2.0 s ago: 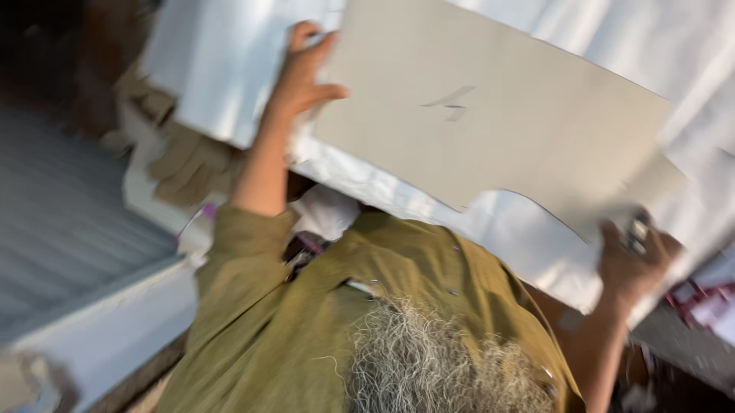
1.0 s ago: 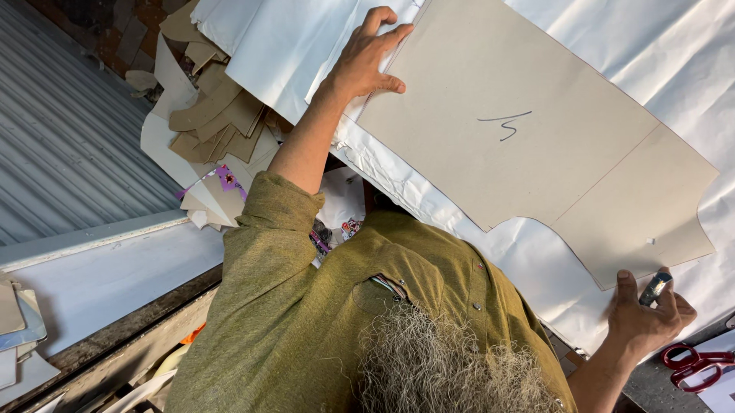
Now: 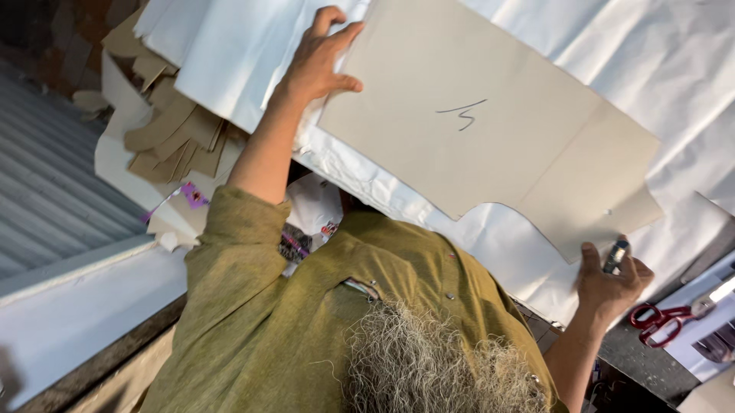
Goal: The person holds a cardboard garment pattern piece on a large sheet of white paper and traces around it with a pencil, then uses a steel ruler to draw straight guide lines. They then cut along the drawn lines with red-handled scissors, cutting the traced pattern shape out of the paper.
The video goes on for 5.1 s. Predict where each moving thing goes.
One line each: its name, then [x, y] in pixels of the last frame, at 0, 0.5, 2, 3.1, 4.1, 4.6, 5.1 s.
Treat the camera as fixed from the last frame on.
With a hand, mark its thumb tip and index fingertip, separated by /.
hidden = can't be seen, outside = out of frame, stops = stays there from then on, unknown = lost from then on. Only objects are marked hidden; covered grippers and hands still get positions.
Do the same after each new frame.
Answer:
yellow pencil and blue cutter bunch: [617, 256] [627, 260] outside outside [712, 194] outside [688, 262]
left hand: [359, 93]/[358, 25] [366, 96]/[368, 38] [437, 135]/[455, 53] [577, 207]/[597, 181] [591, 240]/[644, 215] [590, 237]/[650, 221] [574, 236]/[652, 217]
right hand: [583, 251]/[617, 244] [593, 252]/[628, 253] outside outside/[733, 196] [701, 184]/[708, 175] [734, 247]/outside [689, 250]/[695, 242]

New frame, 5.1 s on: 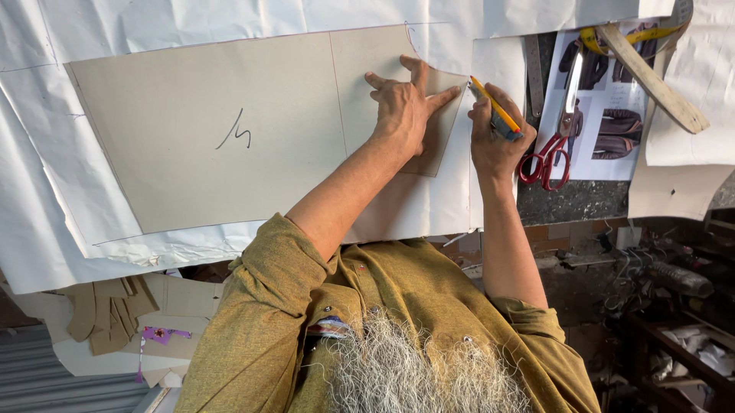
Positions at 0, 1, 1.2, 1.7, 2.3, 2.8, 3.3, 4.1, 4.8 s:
yellow pencil and blue cutter bunch: [496, 109] [389, 197] [357, 187] [469, 200] [344, 218] [316, 224] [320, 242] [172, 234] [356, 232]
left hand: [408, 153]/[451, 88] [385, 107]/[414, 81] [366, 125]/[397, 100] [387, 103]/[411, 95] [318, 159]/[371, 128] [335, 145]/[384, 125] [332, 142]/[377, 127] [157, 196]/[164, 156] [157, 162]/[214, 152]
right hand: [487, 99]/[489, 86] [370, 198]/[374, 185] [337, 190]/[338, 178] [450, 190]/[455, 184] [330, 207]/[337, 196] [310, 216]/[314, 198] [302, 237]/[308, 225] [167, 243]/[161, 227] [352, 235]/[346, 228]

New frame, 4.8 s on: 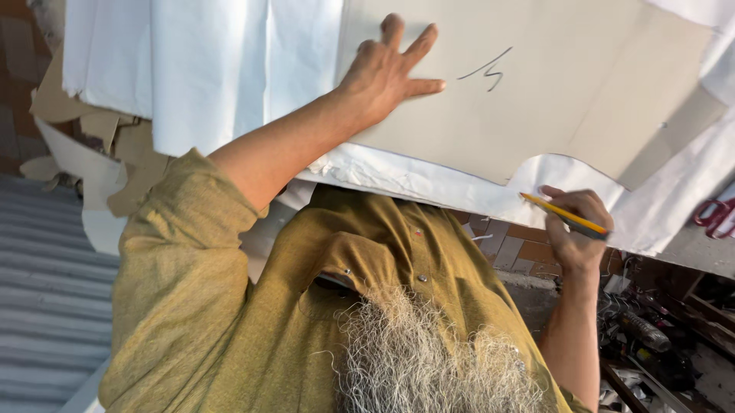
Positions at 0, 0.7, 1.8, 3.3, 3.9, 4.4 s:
large cardboard pattern piece marked S: [528, 78] [525, 82] hidden hidden outside outside
yellow pencil and blue cutter bunch: [566, 216] [677, 166] hidden [715, 192] outside [689, 195]
left hand: [378, 66]/[437, 80] [345, 117]/[390, 70] [405, 209]/[395, 196] [517, 195]/[513, 174] [515, 189]/[507, 153] [504, 194]/[493, 156]
right hand: [557, 217]/[553, 208] [658, 153]/[648, 164] outside [702, 193]/[728, 196] outside [684, 199]/[698, 187]

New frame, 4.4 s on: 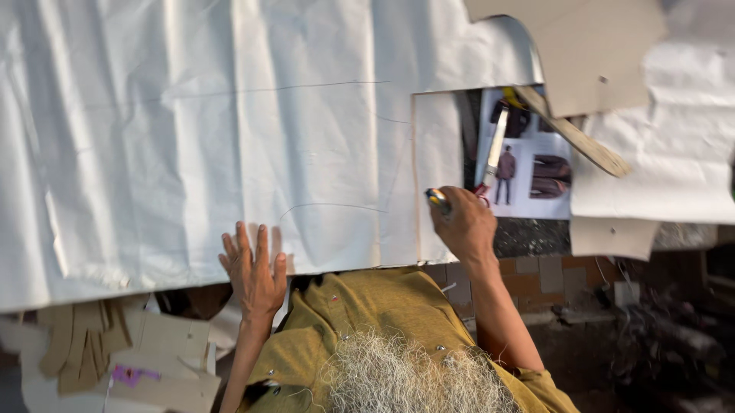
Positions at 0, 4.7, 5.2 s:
yellow pencil and blue cutter bunch: [438, 200] outside [616, 280]
left hand: [282, 254]/[263, 227] [347, 264]/[365, 247] [325, 265]/[334, 252]
right hand: [434, 205]/[443, 190] outside [608, 263]/[614, 271]

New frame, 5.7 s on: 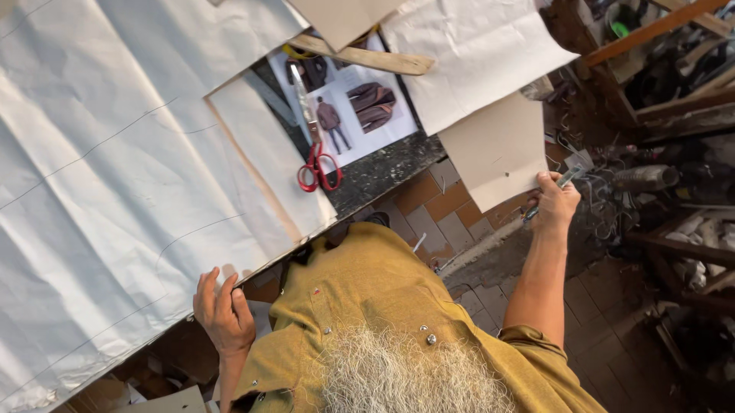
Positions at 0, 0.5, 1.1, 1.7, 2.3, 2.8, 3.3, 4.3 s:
large cardboard pattern piece marked S: [342, 16] [342, 16] [342, 16] outside [132, 30] [108, 239] [112, 245] [103, 242]
yellow pencil and blue cutter bunch: [554, 190] [567, 221] [509, 115] outside [345, 74] [254, 173] [248, 164] [241, 168]
narrower cardboard pattern piece with hole: [496, 149] [499, 178] [464, 159] stops
left hand: [236, 289]/[234, 276] [386, 190]/[398, 174] [262, 241]/[259, 231] [195, 306]/[190, 298] [195, 296]/[191, 287] [139, 299]/[132, 290] [162, 222]/[136, 189] [167, 213]/[141, 179]
right hand: [540, 170]/[541, 173] [544, 213]/[548, 198] [486, 117]/[490, 112] outside [320, 75]/[328, 60] [237, 184]/[240, 165] [232, 183]/[246, 152] [229, 177]/[236, 143]

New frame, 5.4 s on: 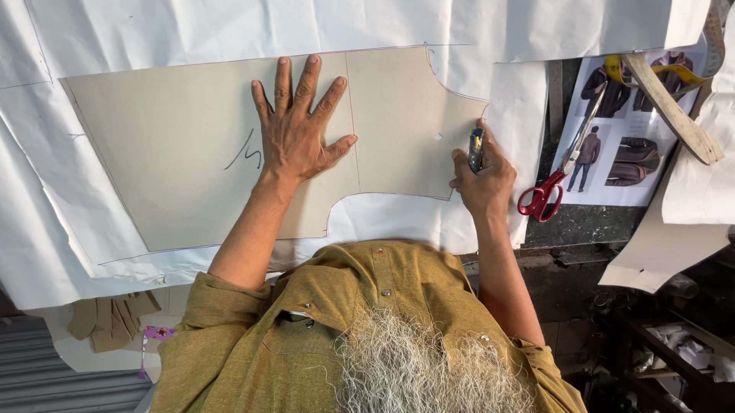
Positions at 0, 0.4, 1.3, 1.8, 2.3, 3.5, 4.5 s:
yellow pencil and blue cutter bunch: [475, 149] [476, 149] [477, 150] [510, 146] [420, 48] [399, 29] [409, 207]
right hand: [458, 153]/[483, 121] [459, 153]/[483, 121] [459, 153]/[480, 121] [491, 130]/[491, 123] [384, 47]/[394, 39] [360, 43]/[371, 34] [379, 202]/[385, 193]

